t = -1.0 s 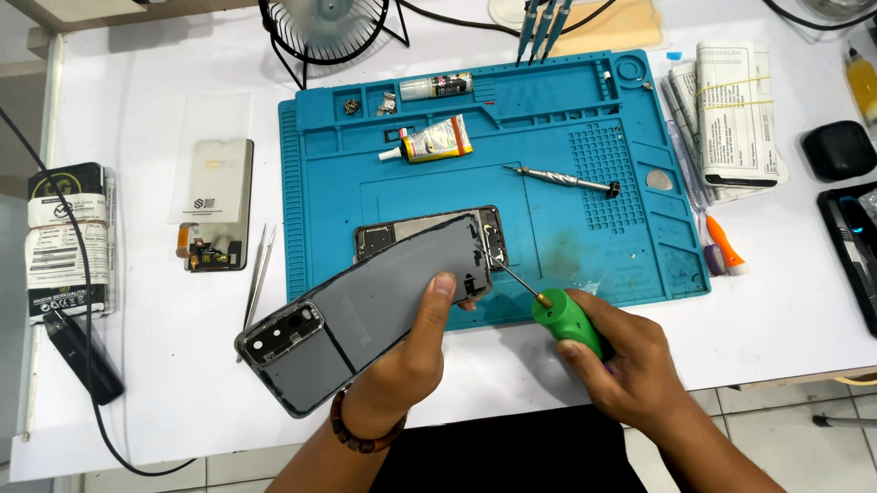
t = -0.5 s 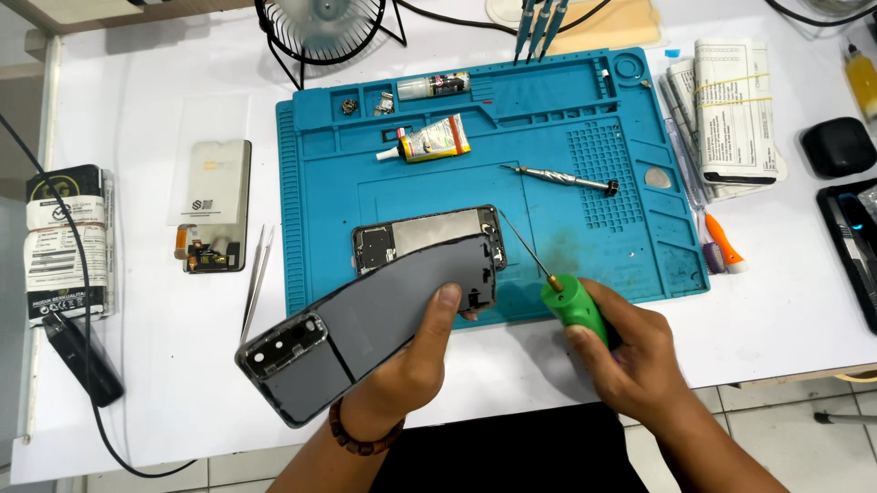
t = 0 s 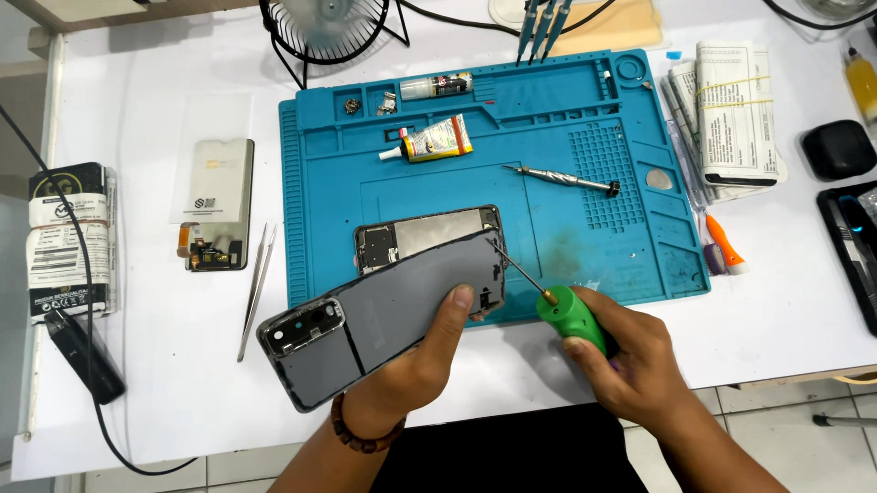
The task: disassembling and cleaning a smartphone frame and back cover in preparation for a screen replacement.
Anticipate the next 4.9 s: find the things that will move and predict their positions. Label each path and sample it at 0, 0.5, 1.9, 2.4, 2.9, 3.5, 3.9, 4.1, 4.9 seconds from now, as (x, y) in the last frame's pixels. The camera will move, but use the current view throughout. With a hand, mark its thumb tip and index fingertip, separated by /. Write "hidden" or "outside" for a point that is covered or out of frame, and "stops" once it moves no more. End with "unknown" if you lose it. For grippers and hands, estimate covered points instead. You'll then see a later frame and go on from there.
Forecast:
gray phone back cover: (382, 318) (380, 318) (382, 196) (387, 202) (390, 203) (394, 204) (399, 206) (401, 207) (411, 210)
green rotary glue remover tool with metal tip: (570, 316) (590, 294) (584, 315) (583, 319) (582, 315) (581, 313) (576, 310) stops
left hand: (465, 298)/(461, 285) (460, 302)/(458, 293) (447, 251)/(449, 238) (449, 256)/(450, 249) (451, 258)/(450, 248) (454, 260)/(452, 244) (457, 261)/(454, 244) (457, 261)/(457, 245) (463, 265)/(464, 248)
right hand: (571, 340)/(566, 295) (589, 319)/(577, 274) (581, 340)/(580, 294) (580, 344)/(577, 295) (579, 340)/(578, 295) (577, 337)/(576, 293) (574, 337)/(571, 292) (572, 334)/(569, 291) (569, 330)/(568, 287)

